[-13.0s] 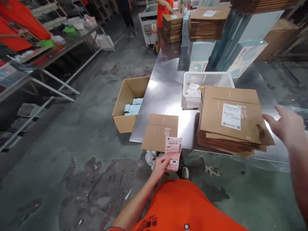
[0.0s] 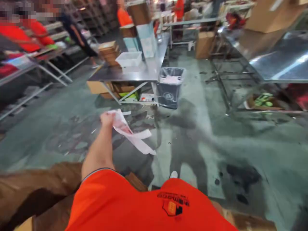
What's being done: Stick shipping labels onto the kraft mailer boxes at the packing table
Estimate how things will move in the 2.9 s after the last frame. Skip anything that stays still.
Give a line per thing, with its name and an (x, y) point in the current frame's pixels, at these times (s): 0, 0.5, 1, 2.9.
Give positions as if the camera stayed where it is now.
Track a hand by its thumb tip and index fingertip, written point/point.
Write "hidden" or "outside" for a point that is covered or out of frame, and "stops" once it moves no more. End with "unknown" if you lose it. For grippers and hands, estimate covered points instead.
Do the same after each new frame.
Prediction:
strip of shipping labels: hidden (20, 87) (62, 108) hidden
bundle of flat kraft mailers: hidden hidden (106, 54) (99, 49)
yellow plastic strap: hidden hidden (108, 45) (111, 62)
flat kraft mailer box: hidden hidden (107, 48) (95, 44)

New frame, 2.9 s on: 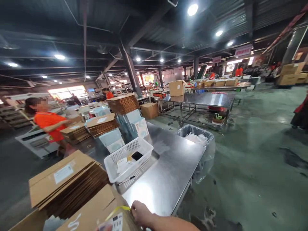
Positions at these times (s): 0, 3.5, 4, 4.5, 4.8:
strip of shipping labels: hidden (122, 220) (132, 201) (142, 195) (140, 223)
bundle of flat kraft mailers: (99, 215) outside stops
yellow plastic strap: (119, 210) (178, 136) hidden hidden hidden
flat kraft mailer box: (87, 215) outside stops
right hand: (133, 213)/(129, 212) (181, 137)/(182, 138) unknown

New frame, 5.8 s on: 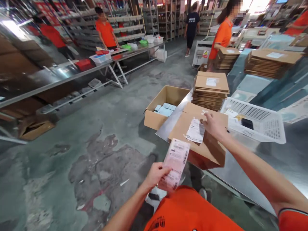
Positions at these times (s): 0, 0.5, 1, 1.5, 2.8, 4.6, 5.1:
strip of shipping labels: (174, 164) (180, 138) (184, 145) (222, 182) (176, 146) (237, 180) (245, 191)
flat kraft mailer box: (198, 132) (199, 131) (206, 132) (243, 167) (247, 166) hidden hidden
flat kraft mailer box: hidden hidden hidden (206, 131) (206, 131) (300, 187) hidden
flat kraft mailer box: hidden hidden hidden hidden hidden (244, 158) (245, 173)
white shipping label: (196, 130) (196, 131) (201, 132) (240, 168) (235, 175) hidden hidden
white shipping label: hidden hidden hidden hidden (193, 136) (295, 191) hidden
left hand: (172, 165)/(169, 170) (173, 145)/(176, 142) (186, 143)/(182, 144) (227, 188)/(215, 191) (173, 147)/(173, 145) (240, 187)/(239, 186) (248, 183)/(241, 180)
right hand: (200, 120)/(201, 116) (210, 139)/(213, 128) (227, 144)/(222, 140) (265, 184)/(264, 176) (187, 131)/(187, 123) outside (285, 193)/(284, 191)

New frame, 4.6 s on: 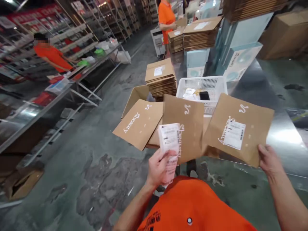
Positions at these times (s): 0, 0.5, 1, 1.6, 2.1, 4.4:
strip of shipping labels: (169, 149) (187, 153) (203, 159) (196, 172) (186, 150) (135, 153)
flat kraft mailer box: (183, 127) (206, 137) (210, 141) (210, 141) (207, 142) (177, 133)
left hand: (169, 154)/(172, 153) (187, 146)/(186, 146) (206, 165)/(200, 149) (195, 182)/(194, 180) (190, 158)/(189, 157) (124, 152)/(130, 164)
right hand: (255, 144)/(259, 144) (229, 140)/(231, 138) (203, 146)/(207, 151) (208, 142)/(209, 137) (215, 143)/(220, 137) (142, 121)/(145, 118)

